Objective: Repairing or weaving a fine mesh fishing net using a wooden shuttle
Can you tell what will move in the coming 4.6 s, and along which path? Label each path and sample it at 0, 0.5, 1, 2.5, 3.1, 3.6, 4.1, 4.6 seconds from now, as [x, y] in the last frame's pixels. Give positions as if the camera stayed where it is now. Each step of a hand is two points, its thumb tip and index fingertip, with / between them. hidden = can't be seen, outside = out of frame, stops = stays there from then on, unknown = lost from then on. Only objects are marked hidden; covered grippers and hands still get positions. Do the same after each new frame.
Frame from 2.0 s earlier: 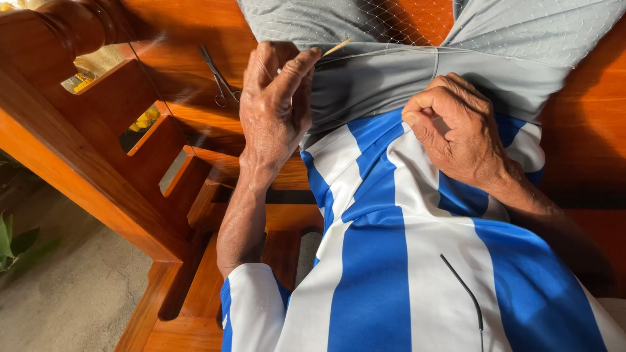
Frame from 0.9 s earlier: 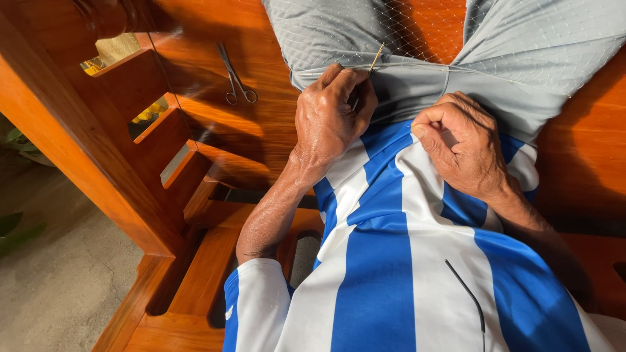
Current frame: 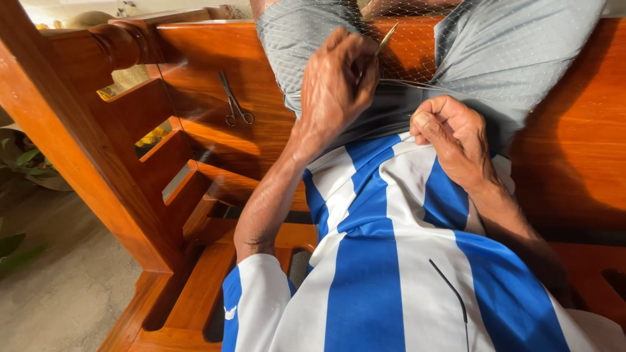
wooden netting shuttle: [381, 44] [317, 76] [340, 144] [360, 184] [383, 191] [384, 185] hidden hidden
fine mesh fishing net: [411, 47] [408, 48] [400, 52] [398, 53] [402, 52] [410, 58] [406, 55] [403, 53]
left hand: [369, 62]/[373, 58] [315, 82]/[314, 82] [348, 136]/[352, 133] [355, 184]/[360, 161] [380, 177]/[394, 164] [380, 180]/[391, 168] [352, 66]/[359, 57] [351, 53]/[363, 44]
right hand: [419, 116]/[416, 123] [342, 108]/[346, 120] [368, 118]/[366, 124] [370, 79]/[378, 88] [374, 82]/[372, 93] [366, 122]/[382, 91] [387, 79]/[371, 97] [387, 81]/[374, 101]

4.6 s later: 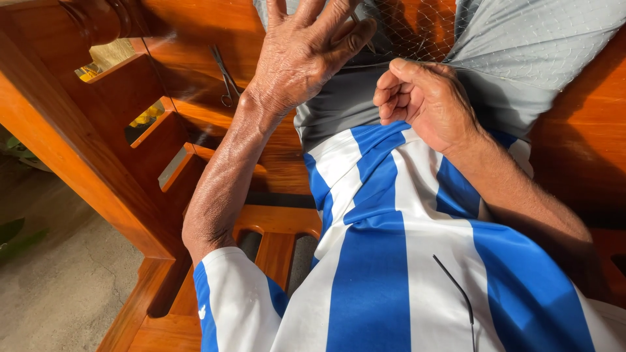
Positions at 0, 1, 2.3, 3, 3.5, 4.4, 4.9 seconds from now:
wooden netting shuttle: hidden [383, 118] [285, 140] [408, 148] [412, 126] [419, 92] [405, 74]
fine mesh fishing net: [416, 31] [428, 33] [396, 27] [418, 31] [437, 16] stops
left hand: [355, 30]/[369, 21] [379, 144]/[388, 135] [309, 136]/[324, 134] [408, 155]/[434, 137] [372, 101]/[387, 83] [414, 68]/[414, 74] [378, 75]/[373, 73]
right hand: [396, 64]/[380, 86] [400, 66]/[388, 90] [360, 53]/[371, 52] [432, 73]/[404, 92] [454, 54]/[448, 64] [430, 101]/[431, 87] [423, 92]/[414, 85]

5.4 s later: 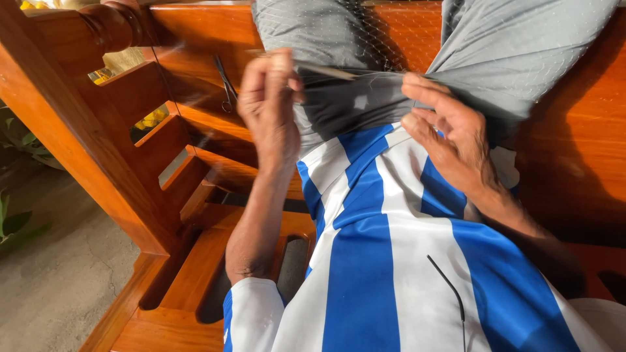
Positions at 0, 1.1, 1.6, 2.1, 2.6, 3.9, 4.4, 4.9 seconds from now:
wooden netting shuttle: [308, 66] [348, 97] [361, 81] [372, 63] [385, 58] hidden hidden hidden
left hand: [283, 65]/[287, 65] [349, 109]/[347, 106] [361, 92]/[361, 93] [364, 79]/[362, 76] [384, 69]/[368, 68] unknown
right hand: [406, 120]/[403, 89] [390, 109]/[375, 106] [379, 115]/[365, 114] [382, 104]/[362, 84] [406, 66]/[377, 52] [390, 66]/[385, 64] [384, 62]/[388, 74] [386, 66]/[389, 74]

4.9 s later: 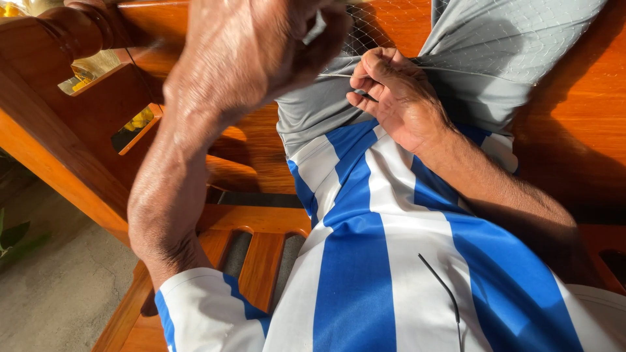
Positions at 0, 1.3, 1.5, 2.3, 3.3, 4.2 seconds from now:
wooden netting shuttle: hidden [391, 171] [393, 171] [316, 71] [319, 55] hidden
fine mesh fishing net: [399, 27] [379, 36] [379, 37] [381, 41] [385, 34] [395, 37]
left hand: [322, 20]/[322, 26] [380, 163]/[391, 153] [379, 166]/[390, 158] [285, 64]/[304, 51] [313, 69]/[344, 48] [292, 142]/[305, 149]
right hand: [369, 58]/[373, 67] [351, 76]/[351, 83] [350, 74]/[352, 83] [359, 88]/[362, 89] [367, 85]/[366, 80] [400, 60]/[397, 64]

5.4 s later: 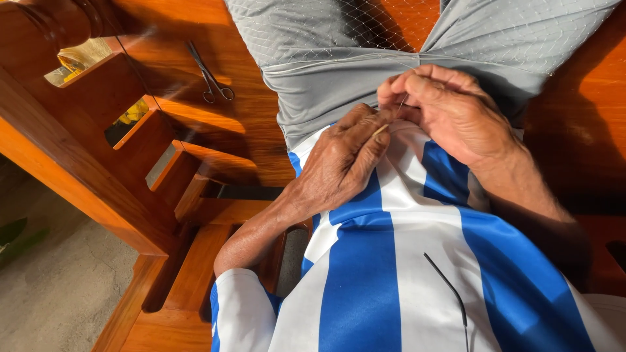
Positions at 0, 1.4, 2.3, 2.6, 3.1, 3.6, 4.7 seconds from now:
wooden netting shuttle: [379, 132] [333, 95] [322, 93] [310, 90] [332, 90] [301, 90] [358, 129]
fine mesh fishing net: [403, 27] [384, 37] [386, 36] [384, 35] [378, 37] [382, 38] [377, 36]
left hand: [383, 135]/[397, 110] [372, 74]/[377, 77] [349, 70]/[356, 71] [334, 85]/[349, 73] [352, 92]/[349, 75] [323, 74]/[331, 66] [367, 98]/[391, 119]
right hand: [410, 86]/[397, 89] [391, 70]/[387, 68] [374, 72]/[366, 74] [372, 77]/[368, 77] [373, 73]/[371, 76] [373, 73]/[370, 79] [371, 73]/[365, 75]

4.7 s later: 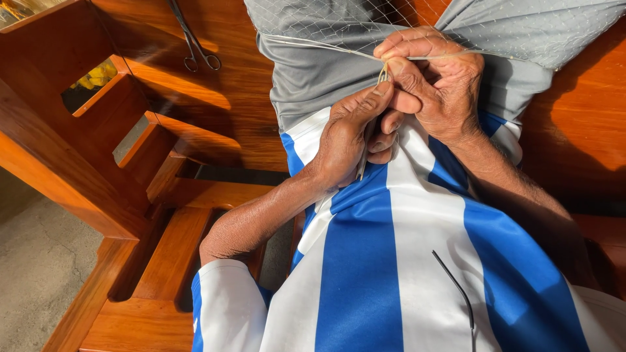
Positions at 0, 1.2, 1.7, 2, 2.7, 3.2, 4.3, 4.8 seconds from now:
wooden netting shuttle: [373, 117] [365, 72] [367, 101] [374, 89] [376, 90] [382, 80] outside outside
fine mesh fishing net: [406, 15] [410, 15] [415, 14] [414, 9] [416, 7] [424, 4] outside outside
left hand: [386, 84]/[409, 110] [370, 73]/[392, 90] [380, 80]/[394, 75] [385, 66]/[388, 84] [391, 62]/[375, 91] [390, 65]/[391, 73] [407, 25]/[389, 28] outside
right hand: [395, 57]/[386, 58] [389, 59]/[385, 62] [390, 56]/[384, 68] [387, 46]/[379, 53] [388, 51]/[383, 55] [394, 49]/[387, 50] [383, 57]/[391, 25] [381, 44]/[394, 29]

